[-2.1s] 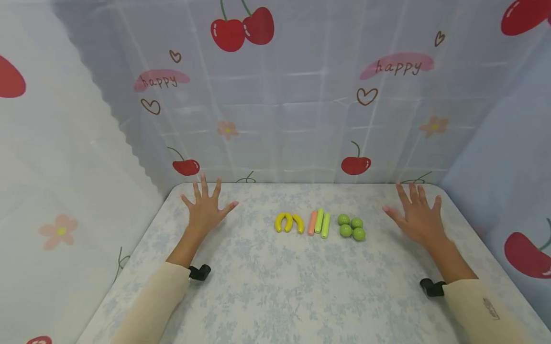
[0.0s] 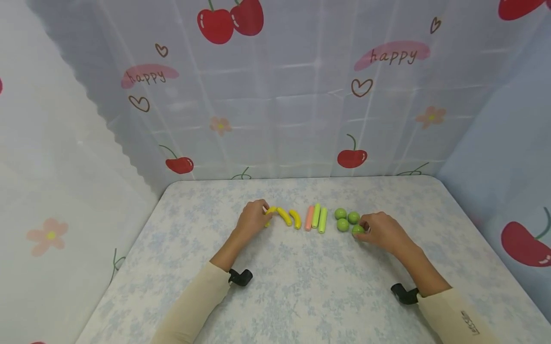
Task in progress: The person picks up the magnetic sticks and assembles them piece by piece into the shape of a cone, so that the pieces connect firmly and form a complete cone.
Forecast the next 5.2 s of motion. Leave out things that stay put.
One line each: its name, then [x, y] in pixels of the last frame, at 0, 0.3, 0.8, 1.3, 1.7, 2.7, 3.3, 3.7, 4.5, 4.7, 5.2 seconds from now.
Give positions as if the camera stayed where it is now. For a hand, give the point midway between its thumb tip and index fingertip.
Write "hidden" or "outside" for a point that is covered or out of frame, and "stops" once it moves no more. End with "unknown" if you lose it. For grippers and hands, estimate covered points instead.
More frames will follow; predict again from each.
yellow curved magnetic stick: [269, 215] [269, 220] [266, 219] [264, 217] [262, 226] [278, 256] [283, 262] [285, 269] stops
green magnetic ball: [357, 230] [357, 230] [357, 230] [353, 230] [346, 230] [307, 241] [296, 246] stops
left hand: [274, 213] [276, 216] [276, 219] [273, 219] [272, 227] [287, 246] [292, 251] [294, 257] stops
right hand: [360, 234] [360, 234] [359, 234] [357, 235] [348, 234] [309, 242] [300, 247] [298, 249] [290, 212] [284, 213] [277, 218]

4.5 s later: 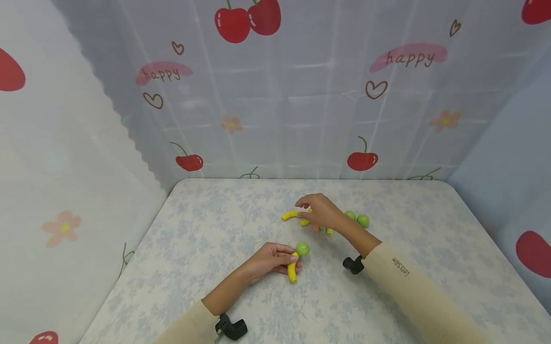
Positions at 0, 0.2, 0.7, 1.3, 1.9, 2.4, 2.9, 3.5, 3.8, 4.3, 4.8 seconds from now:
yellow curved magnetic stick: [292, 269] [292, 270] [291, 269] [291, 269] [291, 268] [291, 265] [294, 270] [298, 283] [299, 282] stops
yellow curved magnetic stick: [290, 214] [290, 215] [286, 216] [288, 210] [314, 226] [317, 243] [316, 246] [308, 250] [310, 250] [310, 248] [308, 246]
green magnetic ball: [302, 248] [302, 249] [302, 250] [301, 248] [301, 247] [300, 244] [299, 247] [295, 261] stops
right hand: [299, 212] [293, 213] [286, 219] [287, 212] [312, 228] [314, 242] [313, 247] [307, 252] [315, 241] [351, 223] [350, 232]

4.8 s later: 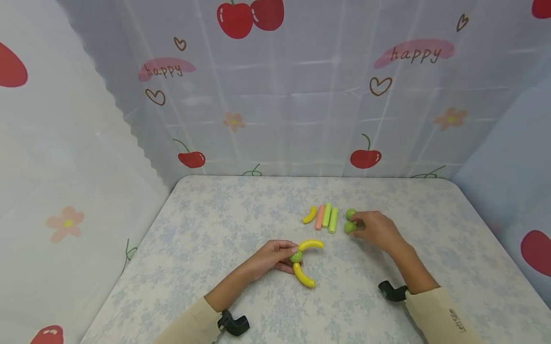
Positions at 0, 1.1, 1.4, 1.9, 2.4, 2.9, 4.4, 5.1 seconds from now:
yellow curved magnetic stick: [311, 244] [309, 239] [308, 240] [305, 247] [299, 252] [298, 251] stops
yellow curved magnetic stick: [311, 216] [311, 216] [311, 216] [311, 216] [311, 216] [311, 216] [298, 214] [313, 225]
green magnetic ball: [296, 257] [296, 255] [296, 257] [296, 266] [292, 271] stops
green magnetic ball: [350, 227] [326, 244] [326, 243] [322, 247] [316, 248] stops
right hand: [353, 230] [329, 248] [328, 246] [324, 248] [318, 250] [324, 233] [302, 216] [313, 223]

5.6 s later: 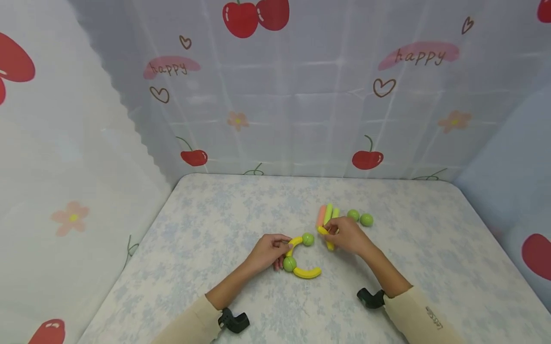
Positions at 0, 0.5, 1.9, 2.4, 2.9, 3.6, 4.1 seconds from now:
yellow curved magnetic stick: [307, 274] [308, 270] [328, 279] [328, 278] [327, 280] [334, 268] [332, 265]
yellow curved magnetic stick: [293, 245] [291, 242] [296, 267] [296, 267] [296, 268] [306, 284] [306, 284]
yellow curved magnetic stick: [327, 236] [324, 240] [321, 245] [318, 244] [320, 246] [300, 250] [298, 250]
green magnetic ball: [289, 264] [290, 262] [309, 283] [308, 284] [309, 284] [326, 283] [327, 282]
green magnetic ball: [308, 239] [306, 236] [302, 249] [302, 248] [303, 251] [293, 267] [292, 268]
left hand: [297, 244] [295, 241] [298, 266] [304, 239] [319, 244] [304, 251] [304, 249]
right hand: [325, 236] [321, 239] [317, 243] [329, 255] [325, 274] [328, 264] [330, 258]

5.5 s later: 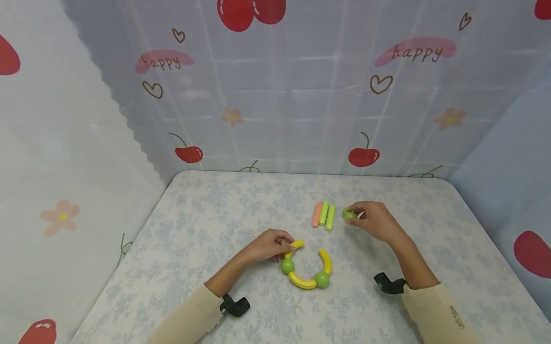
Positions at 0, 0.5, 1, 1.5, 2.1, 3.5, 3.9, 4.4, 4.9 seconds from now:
green magnetic ball: [350, 216] [321, 234] [310, 242] stops
right hand: [349, 218] [322, 235] [311, 243] [312, 245] [325, 257] [321, 251] [321, 252] [331, 230] [334, 221]

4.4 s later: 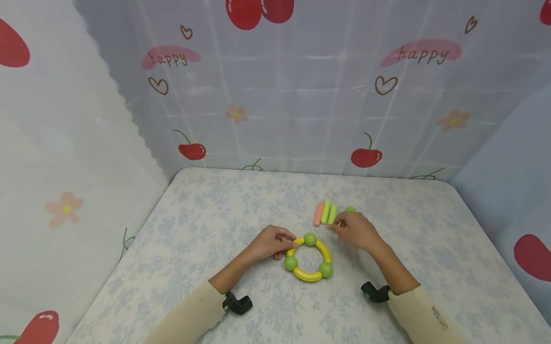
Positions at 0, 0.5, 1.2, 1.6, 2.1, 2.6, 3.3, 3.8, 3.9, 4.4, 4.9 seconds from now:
yellow curved magnetic stick: [325, 251] [325, 251] [325, 251] [325, 251] [325, 251] [325, 251] [325, 251] [324, 252] [325, 253] [327, 260] [325, 269]
yellow curved magnetic stick: [307, 276] [307, 276] [307, 276] [307, 276] [307, 276] [307, 276] [307, 276] [305, 276] [303, 276] [298, 274] [292, 268]
yellow curved magnetic stick: [294, 245] [294, 245] [294, 245] [294, 245] [294, 245] [294, 245] [294, 245] [295, 243] [296, 243] [300, 242] [307, 243]
green magnetic ball: [326, 269] [326, 269] [326, 269] [326, 269] [326, 269] [326, 269] [326, 269] [324, 271] [323, 272] [319, 277] [309, 279]
green magnetic ball: [291, 263] [291, 263] [291, 263] [291, 263] [291, 263] [291, 263] [291, 263] [289, 262] [289, 260] [289, 256] [291, 248]
green magnetic ball: [310, 239] [310, 239] [310, 239] [310, 239] [310, 239] [310, 239] [310, 239] [310, 240] [312, 240] [318, 244] [323, 250]
light green straight magnetic stick: [331, 215] [331, 217] [331, 222] [334, 223] [326, 225] [317, 221] [315, 225] [316, 225] [318, 226] [324, 230] [331, 239]
right hand: [332, 230] [335, 221] [338, 229] [339, 231] [327, 226] [319, 232] [319, 235] [318, 238] [319, 239] [325, 244] [332, 251]

